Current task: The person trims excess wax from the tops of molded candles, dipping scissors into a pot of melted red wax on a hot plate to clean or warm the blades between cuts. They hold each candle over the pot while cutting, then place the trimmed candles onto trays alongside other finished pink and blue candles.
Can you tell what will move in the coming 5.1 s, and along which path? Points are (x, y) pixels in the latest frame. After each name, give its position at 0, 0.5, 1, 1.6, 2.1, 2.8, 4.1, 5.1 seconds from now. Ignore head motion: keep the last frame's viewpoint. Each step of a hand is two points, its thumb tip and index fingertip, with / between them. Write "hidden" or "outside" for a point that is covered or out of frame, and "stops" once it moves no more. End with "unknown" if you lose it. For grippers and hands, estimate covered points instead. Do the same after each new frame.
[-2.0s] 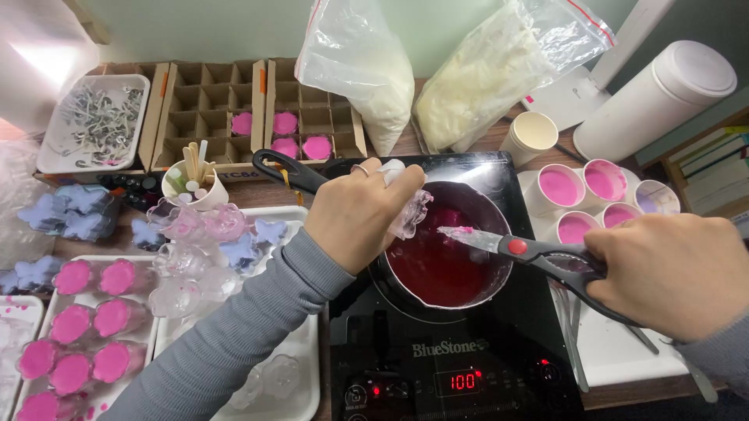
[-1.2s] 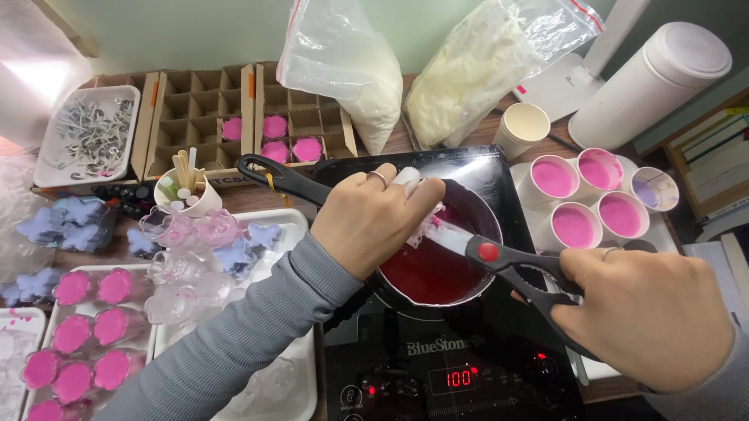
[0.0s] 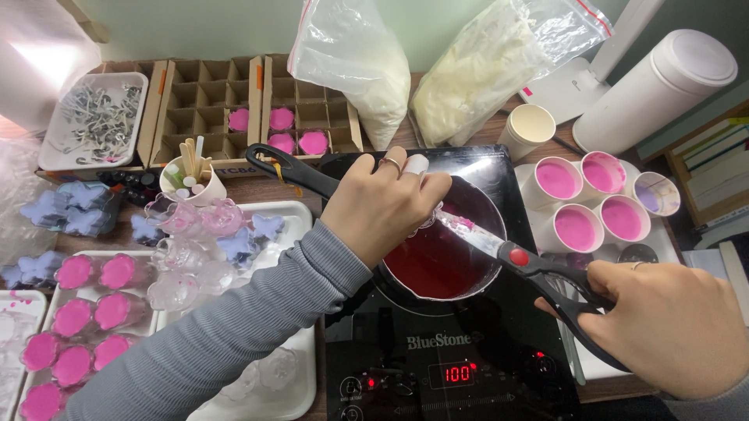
black-handled scissors with red pivot: (518, 257) (506, 258) (505, 265) (523, 269) (486, 293) (461, 277) (455, 269) (460, 267)
clear flower-shaped candle cup: (429, 218) (431, 218) (418, 219) (378, 215) (386, 231) (389, 224) (397, 226) (395, 221)
crumpled white tissue: (417, 165) (420, 166) (394, 171) (368, 183) (369, 229) (365, 190) (371, 191) (368, 185)
left hand: (421, 187)/(417, 184) (426, 188)/(422, 184) (407, 199)/(403, 183) (376, 251)/(362, 176) (385, 257)/(389, 200) (393, 238)/(394, 188) (395, 238)/(396, 193) (387, 218)/(390, 186)
right hand: (560, 309)/(619, 317) (546, 309)/(603, 311) (555, 305)/(592, 299) (541, 324)/(591, 326) (504, 359)/(531, 370) (483, 343)/(525, 363) (483, 334)/(513, 351) (499, 337)/(549, 345)

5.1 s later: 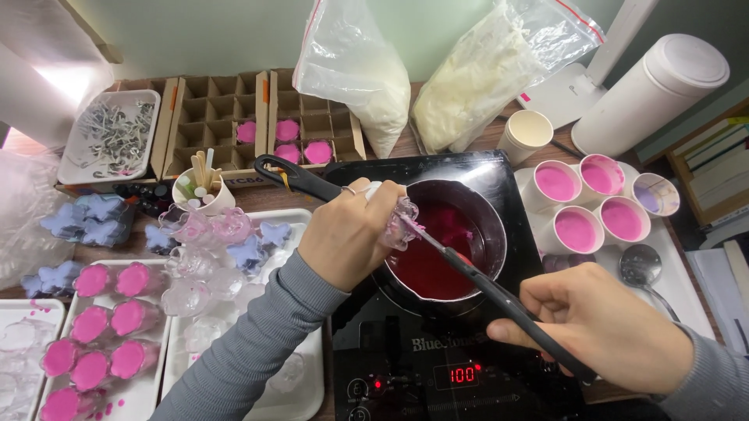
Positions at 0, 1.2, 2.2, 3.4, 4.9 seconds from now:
black-handled scissors with red pivot: (465, 267) (470, 265) (476, 263) (475, 268) (484, 266)
right hand: (504, 334)/(553, 340) (499, 328)/(557, 344) (515, 334)/(560, 345) (515, 339)/(554, 345) (517, 337)/(573, 349)

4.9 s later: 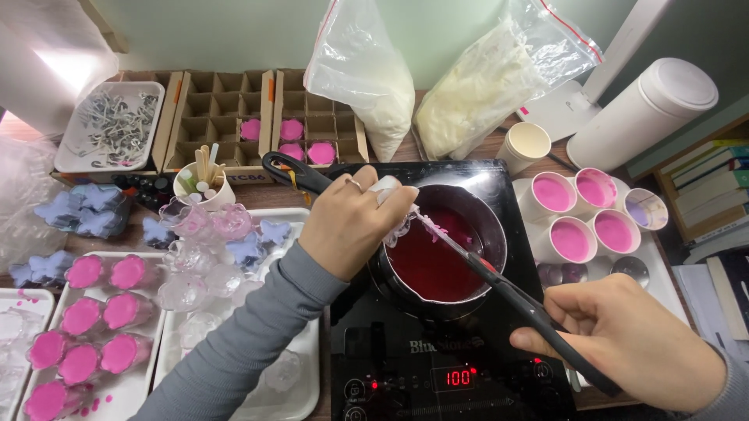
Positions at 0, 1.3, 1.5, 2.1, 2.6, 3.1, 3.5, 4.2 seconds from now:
black-handled scissors with red pivot: (487, 270) (480, 275) (486, 269) (496, 282) stops
clear flower-shaped candle cup: (400, 222) hidden hidden (430, 226) (429, 224) (406, 226) stops
crumpled white tissue: (385, 187) (444, 191) (440, 188) (418, 186) (413, 184) (413, 250) (377, 194) (374, 198)
left hand: (399, 210)/(405, 195) (437, 216)/(429, 211) (433, 212)/(426, 209) (421, 208)/(419, 196) (421, 204)/(423, 188) (425, 254)/(399, 197) (399, 246)/(411, 191) (397, 246)/(405, 189)
right hand: (518, 341)/(573, 353) (507, 340)/(562, 346) (512, 335)/(567, 345) (521, 343)/(581, 342) (529, 342)/(581, 349) (515, 340)/(550, 359) (514, 344)/(548, 359) (514, 341)/(533, 355)

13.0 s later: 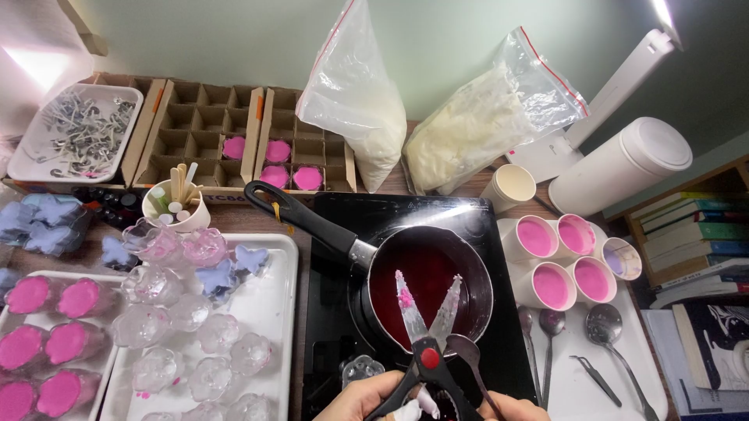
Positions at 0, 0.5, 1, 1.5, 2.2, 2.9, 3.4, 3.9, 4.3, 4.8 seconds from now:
crumpled white tissue: (407, 410) (401, 403) (387, 393) (377, 384) (372, 392) (369, 393) (368, 397) (369, 401) (373, 403) (376, 403)
small metal spoon: (475, 372) (510, 313) (477, 304) (477, 298) (449, 299) (457, 274) (482, 283) (479, 280) (485, 291) (455, 324)
left hand: (416, 399)/(427, 401) (407, 395)/(425, 381) (401, 401)/(398, 379) (398, 383)/(393, 372) (389, 386)/(388, 375) (377, 386)/(384, 381) (376, 392)/(385, 384) (378, 392)/(385, 388) (383, 392)/(390, 388) (385, 394)/(391, 388)
right hand: (482, 414)/outside (556, 341)/(534, 341) (525, 327)/(523, 315) (521, 316)/(522, 316) (502, 307)/(496, 299) (504, 288)/(501, 279) (522, 302)/(531, 297) (538, 295)/(520, 289) (563, 317)/(546, 304) (513, 347)/(506, 335)

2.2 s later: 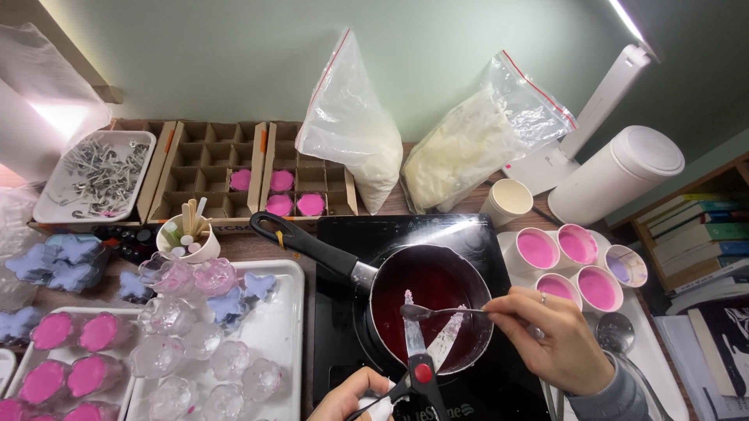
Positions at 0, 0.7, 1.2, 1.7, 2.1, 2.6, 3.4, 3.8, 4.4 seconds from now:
small metal spoon: (445, 311) (450, 286) (477, 294) (476, 292) (480, 302) (450, 335) (472, 327) (455, 318) (446, 308)
left hand: (393, 401)/(393, 391) (381, 401)/(389, 396) (380, 407)/(389, 400) (382, 407)/(389, 403) (386, 407)/(394, 404) stops
right hand: (495, 317)/(490, 309) (495, 297)/(492, 289) (517, 312)/(525, 306) (533, 304)/(517, 299) (555, 324)/(539, 312) (505, 354)/(497, 343) (526, 356)/(519, 344) (503, 353)/(494, 343) (491, 339)/(482, 329)

